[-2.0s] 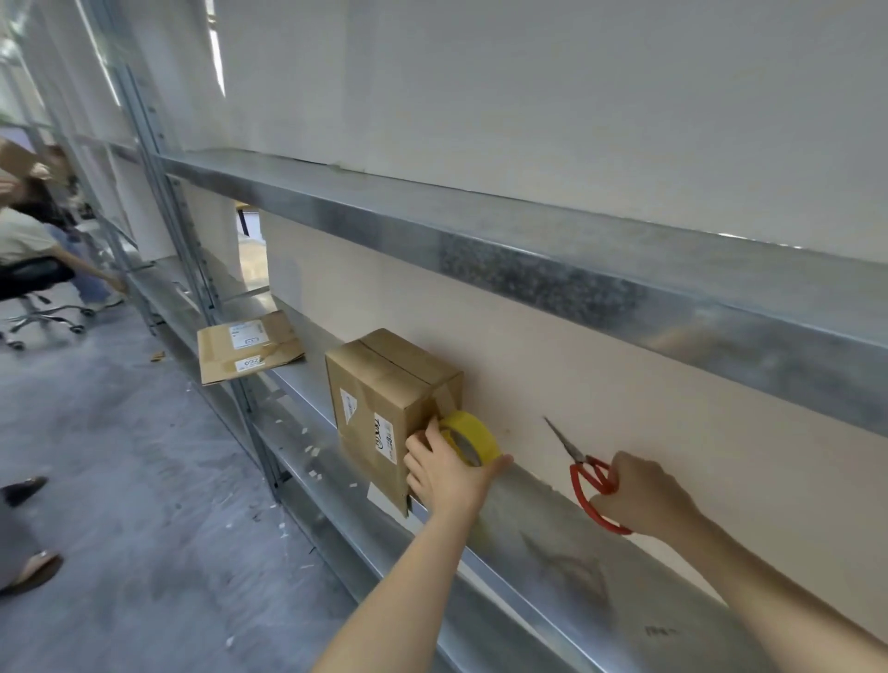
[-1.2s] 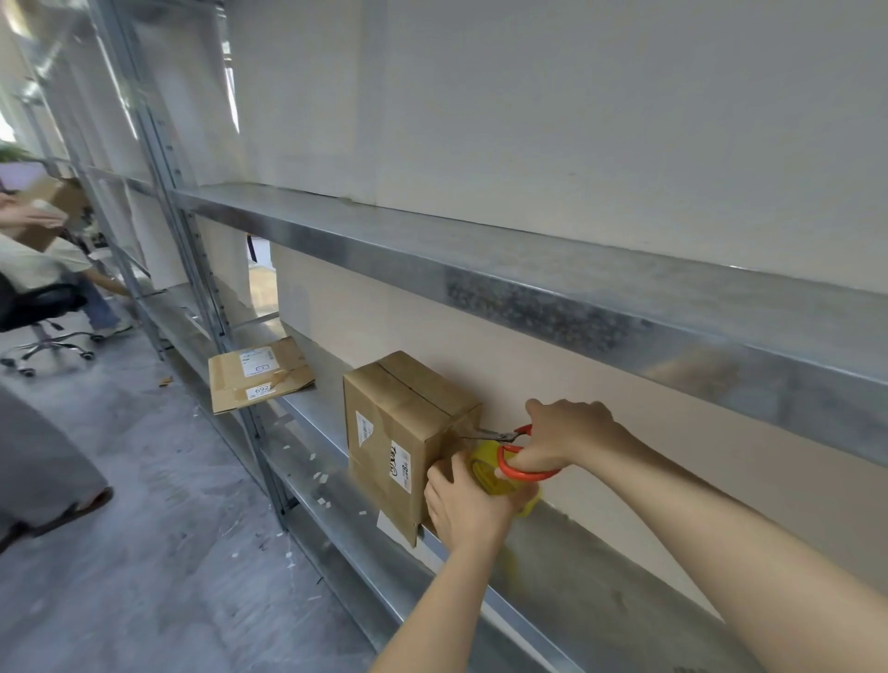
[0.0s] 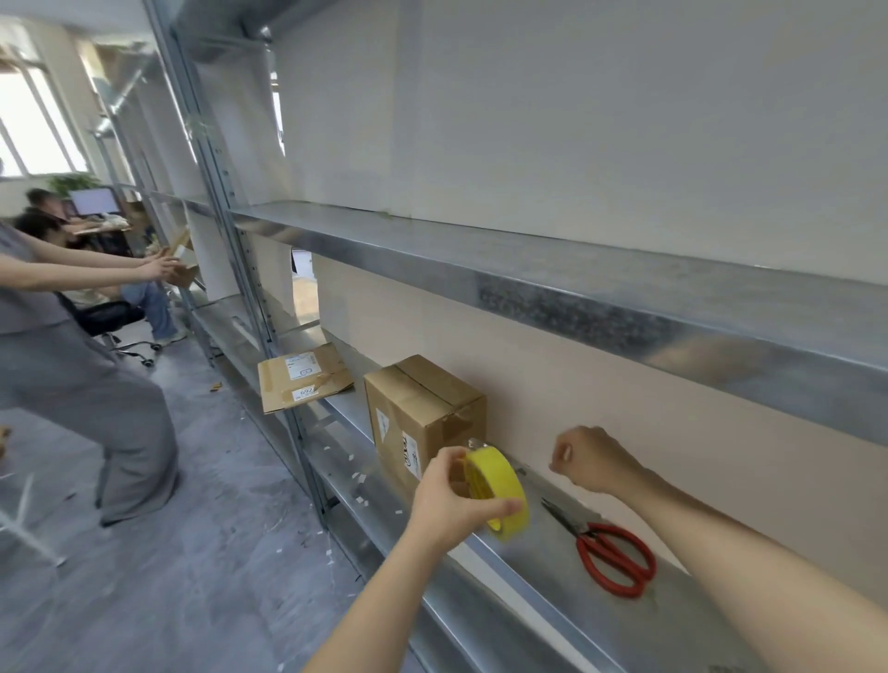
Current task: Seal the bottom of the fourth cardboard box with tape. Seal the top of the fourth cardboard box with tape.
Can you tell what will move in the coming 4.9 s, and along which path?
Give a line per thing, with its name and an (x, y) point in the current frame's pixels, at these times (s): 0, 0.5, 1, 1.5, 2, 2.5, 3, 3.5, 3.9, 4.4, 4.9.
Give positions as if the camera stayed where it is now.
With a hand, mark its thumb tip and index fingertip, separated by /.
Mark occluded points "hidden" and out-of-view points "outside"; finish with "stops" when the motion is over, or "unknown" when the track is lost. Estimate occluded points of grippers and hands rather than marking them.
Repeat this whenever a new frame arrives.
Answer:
yellow tape roll: (495, 490) (364, 405) (340, 383) (346, 383) (403, 372) (470, 372) (400, 446) (391, 451) stops
cardboard box with two white labels: (423, 423) (410, 443) (399, 427) (413, 429) stops
left hand: (519, 509)/(475, 456) (384, 415)/(351, 371) (349, 397)/(343, 350) (349, 398)/(356, 349) (389, 357)/(421, 354) (474, 334)/(474, 345) (500, 345)/(487, 351) (506, 371)/(499, 375) (504, 378)/(492, 381) (499, 387)/(512, 369) (500, 393)/(491, 400)
right hand: (557, 467)/(558, 471) (436, 386)/(455, 397) (430, 398)/(442, 405) (418, 375)/(456, 373) (384, 347)/(398, 374) (447, 348)/(453, 374) (418, 390)/(408, 424) (414, 401)/(419, 428) (420, 405)/(419, 434) stops

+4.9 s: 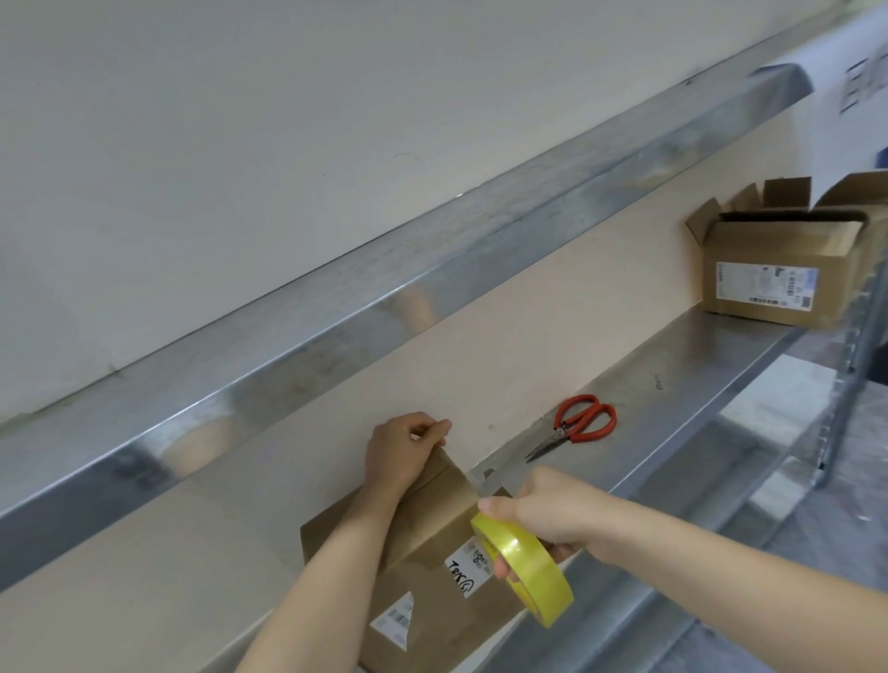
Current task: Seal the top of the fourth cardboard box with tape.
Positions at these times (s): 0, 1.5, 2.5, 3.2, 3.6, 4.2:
yellow tape roll: (523, 569) (519, 579) (517, 580) (547, 567) (541, 577) (536, 571)
left hand: (446, 421)/(444, 439) (467, 475)/(467, 475) (475, 483)/(474, 482) (395, 564)/(393, 584) (594, 560)/(491, 537) (555, 560)/(489, 529)
right hand: (475, 496)/(491, 531) (475, 498)/(490, 553) (469, 498)/(490, 550) (507, 551)/(507, 560) (506, 553)/(512, 572) (562, 455)/(568, 464)

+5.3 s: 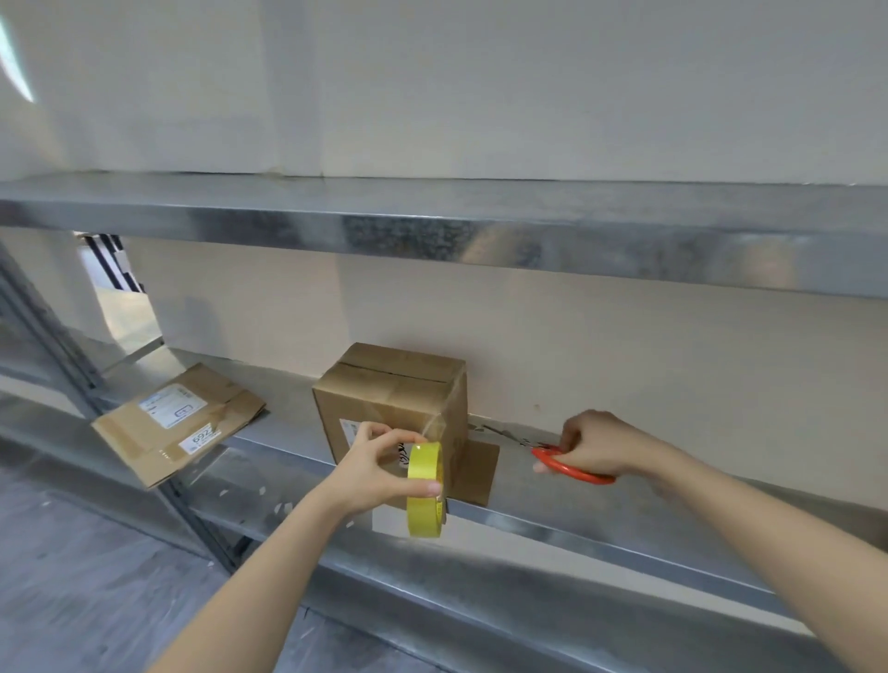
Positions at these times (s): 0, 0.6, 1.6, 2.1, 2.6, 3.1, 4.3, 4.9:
yellow tape roll: (426, 490) (416, 492) (360, 473) (344, 480) (302, 432) (313, 347) (319, 299) (254, 378)
red-handled scissors: (552, 455) (489, 452) (541, 499) (538, 488) stops
left hand: (442, 496)/(432, 445) (435, 492)/(429, 446) (372, 470)/(381, 429) (358, 473)/(368, 437) (309, 425)/(315, 393) (297, 329)/(311, 320) (342, 274)/(340, 269) (344, 321)/(337, 324)
right hand: (530, 459)/(572, 464) (432, 454)/(497, 464) (533, 470)/(534, 459) (425, 415)/(425, 402) (444, 404)/(450, 408) (374, 370)/(400, 356) (304, 276)/(325, 301) (255, 352)/(246, 383)

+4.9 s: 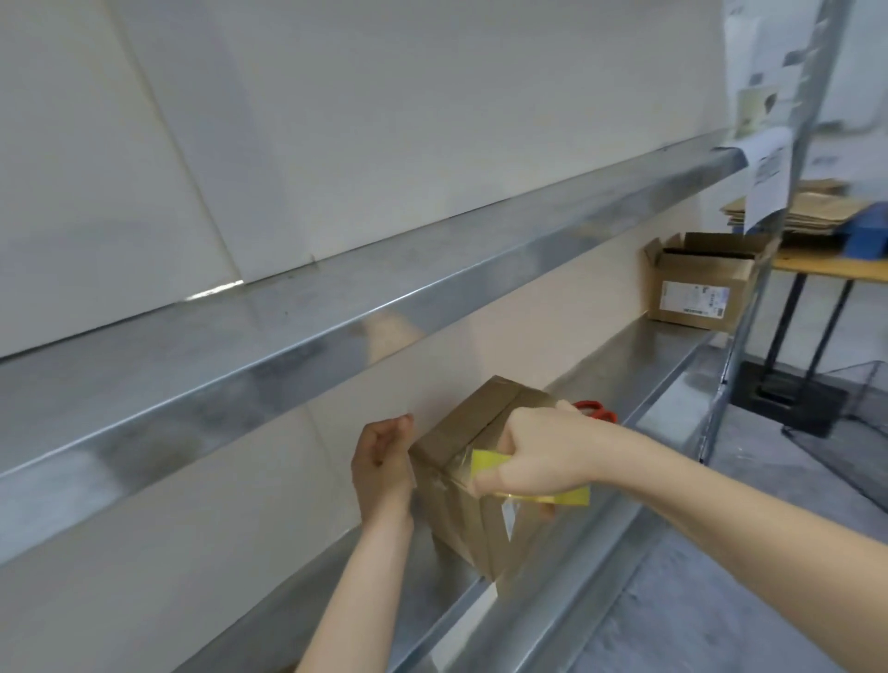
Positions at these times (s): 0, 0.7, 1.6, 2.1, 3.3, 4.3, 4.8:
yellow tape roll: (530, 479) (536, 513) (543, 520) (541, 514) (567, 528) (527, 528) (534, 524)
left hand: (397, 422)/(401, 427) (398, 445)/(402, 452) (398, 464)/(404, 456) (413, 458)/(426, 441) (442, 462)/(478, 453) (458, 462)/(459, 435) (586, 555)/(502, 501)
right hand: (467, 478)/(527, 494) (491, 513)/(545, 543) (499, 516)/(550, 538) (500, 512)/(550, 534) (511, 506)/(569, 550) (475, 505)/(509, 526) (544, 529)/(536, 535)

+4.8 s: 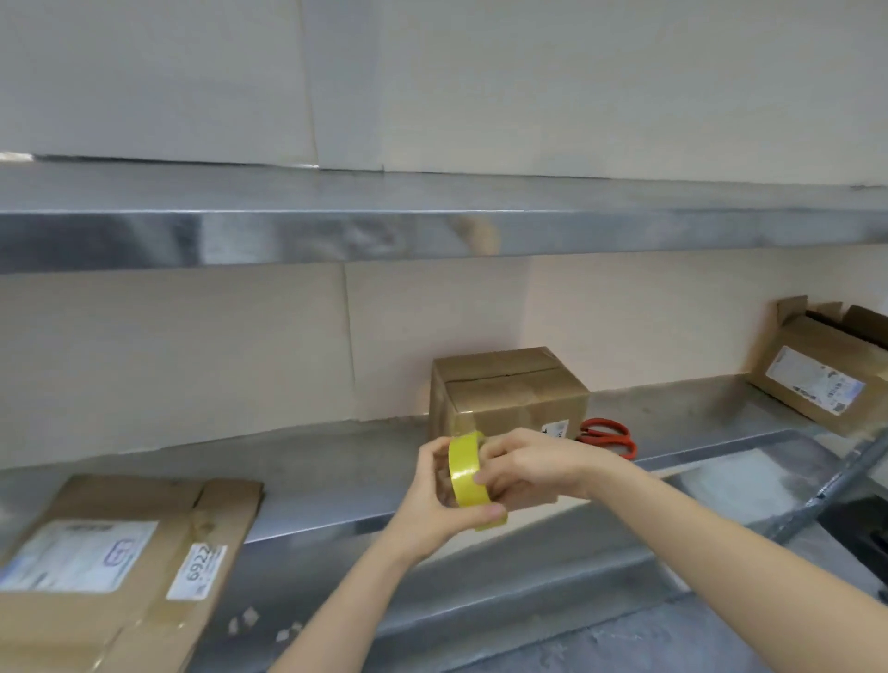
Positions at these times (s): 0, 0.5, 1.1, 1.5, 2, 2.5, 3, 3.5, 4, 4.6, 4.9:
yellow tape roll: (473, 477) (515, 469) (620, 461) (668, 448) (754, 417) (743, 427) (740, 427) (746, 438) (743, 445) (751, 446) (749, 458)
red-handled scissors: (599, 437) (599, 437) (599, 437) (621, 432) (699, 423) (703, 421) (702, 392) (751, 367) (732, 401) (710, 392) (707, 390)
left hand: (502, 524)/(461, 450) (549, 492)/(472, 441) (636, 467)/(550, 439) (679, 445)/(585, 431) (756, 409)/(667, 407) (749, 426)/(668, 413) (744, 426)/(664, 408) (736, 441)/(673, 414) (734, 452)/(668, 423) (748, 449)/(672, 425) (749, 462)/(659, 427)
right hand: (476, 483)/(470, 487) (553, 468)/(532, 445) (637, 447)/(625, 430) (653, 446)/(638, 426) (740, 435)/(719, 399) (741, 435)/(721, 401) (733, 399)/(720, 371) (805, 370)/(776, 366) (743, 415)/(774, 409) (713, 421)/(747, 397) (708, 412)/(738, 393)

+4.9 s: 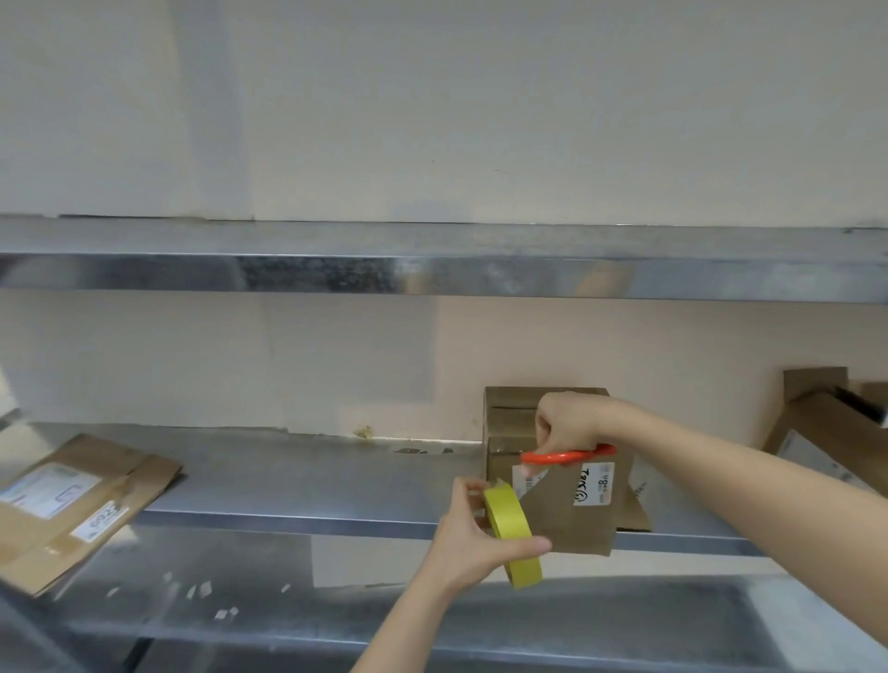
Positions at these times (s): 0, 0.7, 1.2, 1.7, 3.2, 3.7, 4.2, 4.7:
yellow tape roll: (512, 534) (365, 512) (370, 484) (365, 484) (357, 438) stops
red-handled scissors: (558, 455) (478, 459) (452, 461) (428, 456) (414, 471) stops
left hand: (550, 545)/(494, 486) (380, 479)/(365, 477) (359, 456)/(359, 463) (370, 463)/(363, 471) (362, 410)/(365, 401) (490, 453)/(497, 429) (502, 453)/(494, 446) (481, 388)/(476, 390)
right hand: (512, 476)/(562, 462) (448, 459)/(459, 446) (433, 461)/(441, 446) (418, 460)/(425, 435) (402, 373)/(400, 363) (503, 432)/(501, 428) (492, 448)/(514, 442) (530, 400)/(547, 394)

